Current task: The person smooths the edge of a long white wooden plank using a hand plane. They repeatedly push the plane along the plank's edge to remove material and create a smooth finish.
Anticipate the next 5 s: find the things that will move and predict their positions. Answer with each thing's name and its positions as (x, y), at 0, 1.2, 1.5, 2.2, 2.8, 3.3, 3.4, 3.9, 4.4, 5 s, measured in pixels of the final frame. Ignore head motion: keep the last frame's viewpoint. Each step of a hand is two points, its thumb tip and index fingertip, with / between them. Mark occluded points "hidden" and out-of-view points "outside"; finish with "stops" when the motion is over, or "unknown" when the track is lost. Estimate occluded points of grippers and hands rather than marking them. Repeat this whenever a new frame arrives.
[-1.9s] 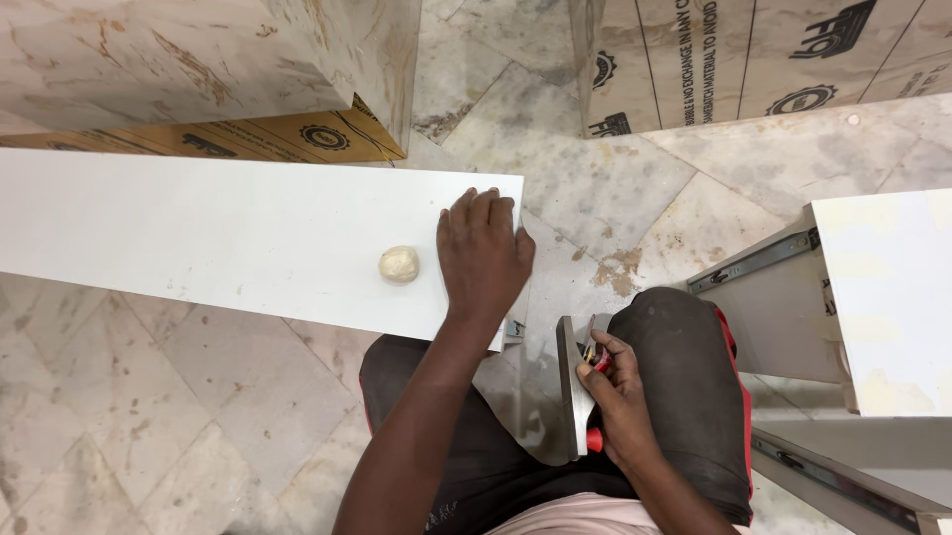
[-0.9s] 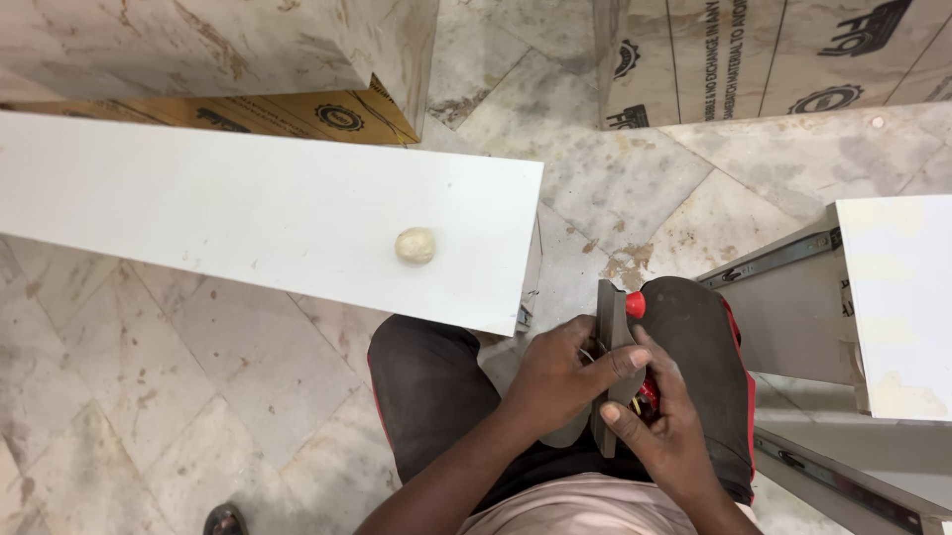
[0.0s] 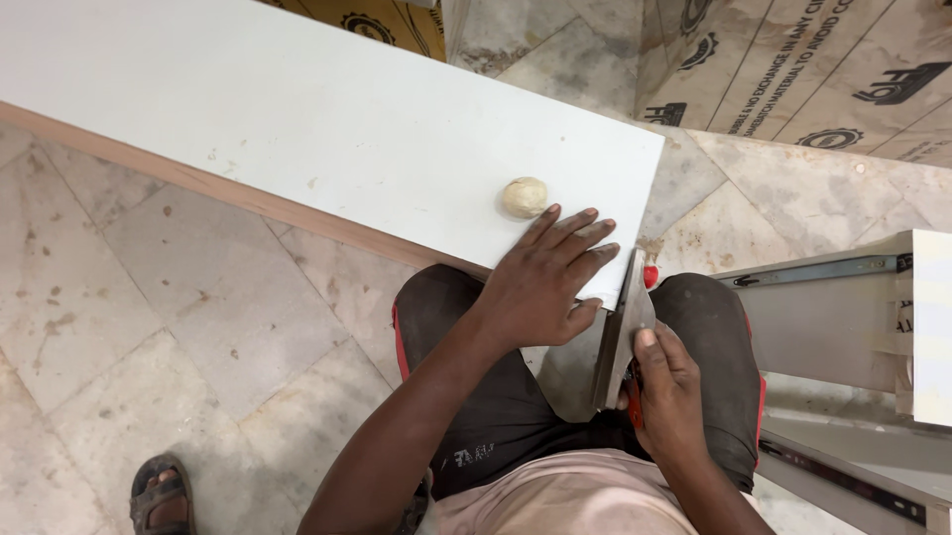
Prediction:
metal hand plane with red knob: (626, 330) (635, 345) (635, 336) (642, 318) (651, 287) (645, 308) (657, 276) (652, 281) (649, 288) (701, 162)
left hand: (594, 303)/(609, 249) (650, 157)/(639, 122) (648, 154)/(639, 122) (644, 153)/(642, 125) (639, 155)/(641, 127) (636, 155)/(643, 125) (636, 156)/(643, 128) (634, 156)/(642, 126) (634, 157)/(643, 126) (642, 160)/(645, 126)
right hand: (646, 332)/(625, 321) (659, 336)/(635, 336) (657, 331)/(635, 329) (662, 311)/(645, 312) (672, 277)/(658, 291) (665, 300)/(647, 307) (678, 268)/(658, 271) (671, 272)/(656, 285) (667, 274)/(648, 283) (730, 142)/(710, 150)

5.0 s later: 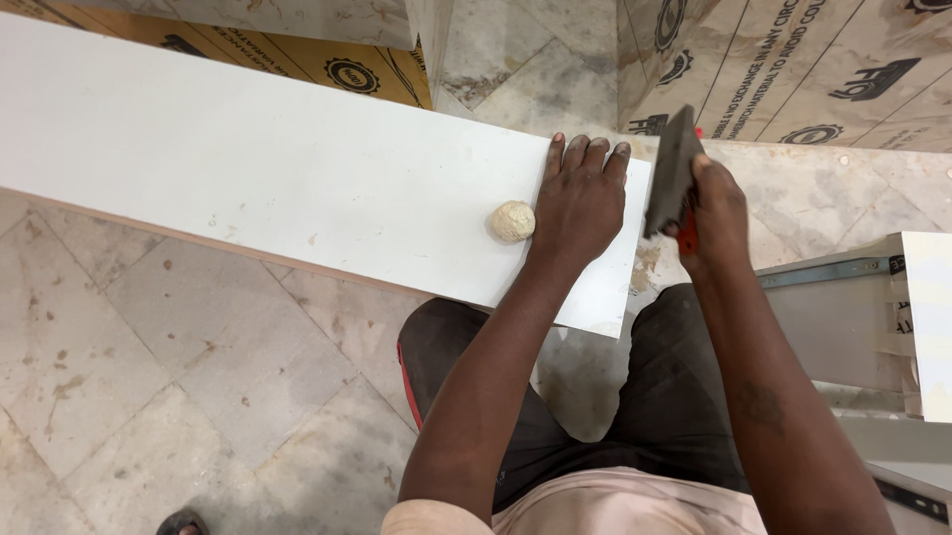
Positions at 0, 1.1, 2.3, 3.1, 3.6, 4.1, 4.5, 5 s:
metal hand plane with red knob: (675, 175) (660, 355) (633, 182) (545, 207) (550, 223) (547, 243) (563, 258) (553, 256)
long white wooden plank: (309, 175) (309, 175) (206, 182) (180, 209) (216, 212) (212, 235) (217, 247) (213, 272)
left hand: (618, 179)/(618, 146) (604, 410)/(606, 383) (394, 277)/(361, 280) (308, 290)/(295, 300) (163, 227)/(196, 271) (110, 246)/(152, 278) (126, 272)/(159, 288) (114, 319)/(144, 344)
right hand: (701, 155)/(683, 163) (692, 343)/(651, 326) (652, 178)/(619, 164) (550, 202)/(538, 199) (543, 212)/(538, 215) (543, 239)/(538, 227) (565, 265)/(560, 241) (549, 259)/(539, 238)

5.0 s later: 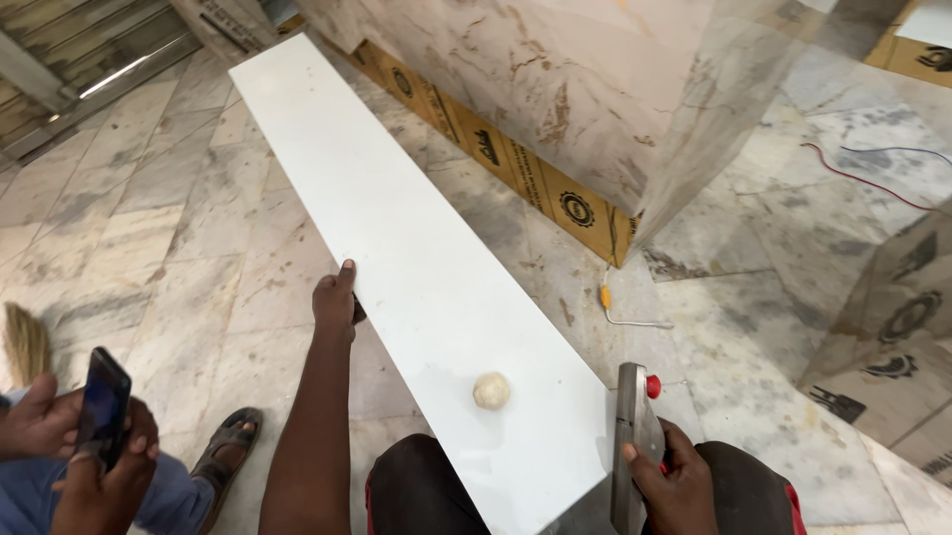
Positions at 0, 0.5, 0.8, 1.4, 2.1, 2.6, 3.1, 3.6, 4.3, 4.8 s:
metal hand plane with red knob: (635, 446) (574, 368) (588, 356) (620, 371) (603, 396) (599, 403) (598, 394) (597, 397) (598, 396) (608, 407)
long white wooden plank: (408, 272) (441, 300) stops
left hand: (349, 261)/(349, 283) (414, 264)/(372, 239) (561, 386)/(540, 333) (590, 396)/(536, 333) (562, 398)/(521, 365) (535, 377)/(530, 356) (532, 355)/(517, 321) stops
right hand: (627, 444)/(637, 421) (567, 368)/(572, 358) (594, 343)/(582, 350) (632, 356)/(603, 347) (608, 389)/(584, 376) (606, 387)/(578, 378) (606, 381)/(577, 359) (609, 388)/(581, 366) stops

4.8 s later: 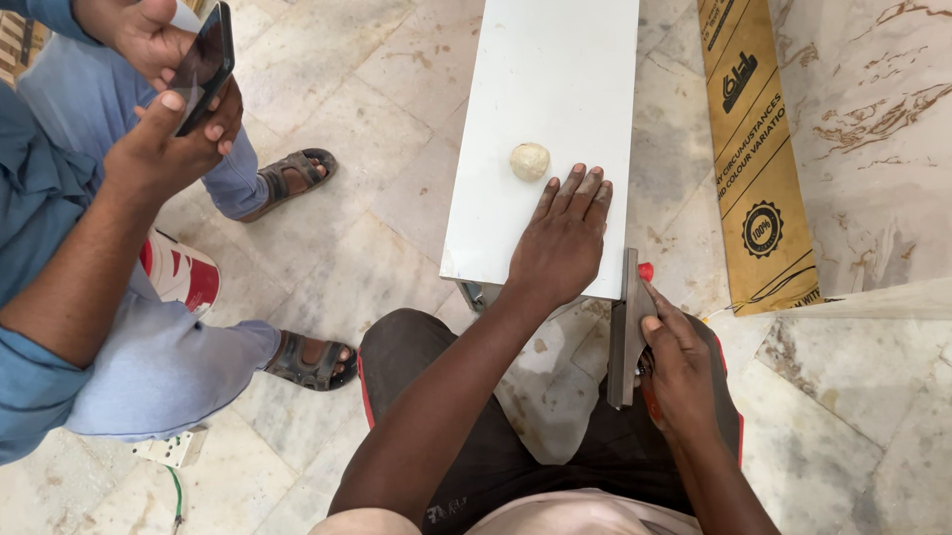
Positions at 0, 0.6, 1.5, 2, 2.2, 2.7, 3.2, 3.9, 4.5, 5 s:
metal hand plane with red knob: (629, 328) (636, 265) (635, 259) (635, 259) (632, 309) (644, 185) (640, 230) (635, 270) (640, 259) (645, 133)
left hand: (601, 223)/(603, 184) (595, 229)/(606, 189) (593, 231)/(606, 189) (593, 237)/(605, 193) (596, 239)/(608, 195) (597, 237)/(606, 193) (604, 248)/(605, 198) (602, 249)/(603, 201) stops
right hand: (649, 315)/(641, 280) (657, 249)/(646, 227) (654, 244)/(648, 225) (653, 247)/(642, 227) (652, 298)/(643, 272) (659, 163)/(652, 151) (659, 217)/(657, 198) (649, 266)/(648, 242) (650, 265)/(649, 239) (671, 118)/(658, 105)

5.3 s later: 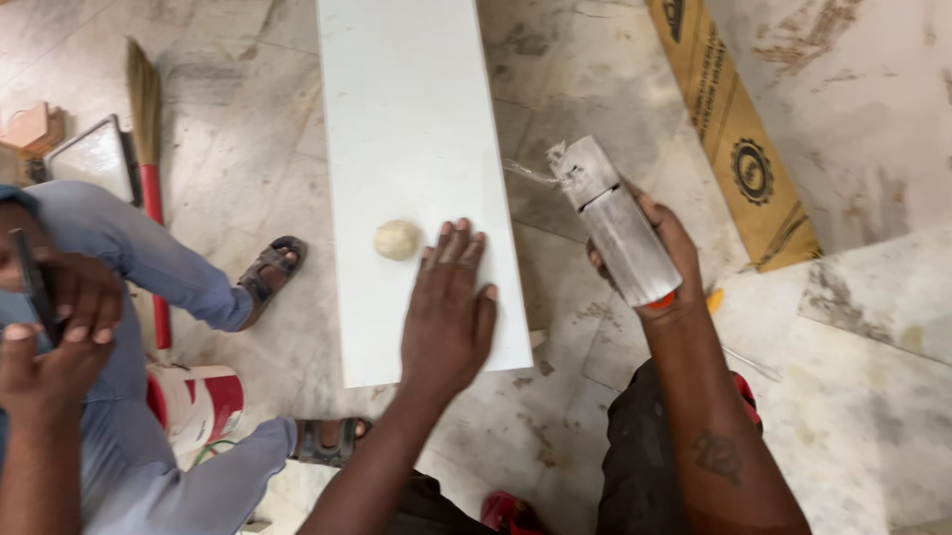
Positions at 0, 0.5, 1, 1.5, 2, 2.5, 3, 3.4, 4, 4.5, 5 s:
metal hand plane with red knob: (617, 223) (617, 255) (623, 242) (652, 223) (650, 227) (623, 252) (564, 306) (548, 352) (553, 355) (549, 337) (551, 319)
left hand: (487, 286)/(475, 234) (473, 264)/(450, 215) (459, 159)/(450, 151) (502, 249)/(494, 263) (565, 424)/(568, 413) (517, 345)/(476, 332) (471, 316)/(460, 307) (479, 270)/(475, 229) (478, 254)/(480, 207) (480, 258)/(483, 209) (483, 261)/(488, 212)
right hand: (648, 197)/(604, 170) (655, 227)/(599, 206) (661, 215)/(607, 187) (685, 196)/(639, 167) (681, 200)/(637, 174) (654, 232)/(606, 199) (577, 290)/(556, 253) (564, 342)/(549, 306) (568, 349)/(560, 311) (562, 333)/(556, 295) (561, 305)/(564, 272)

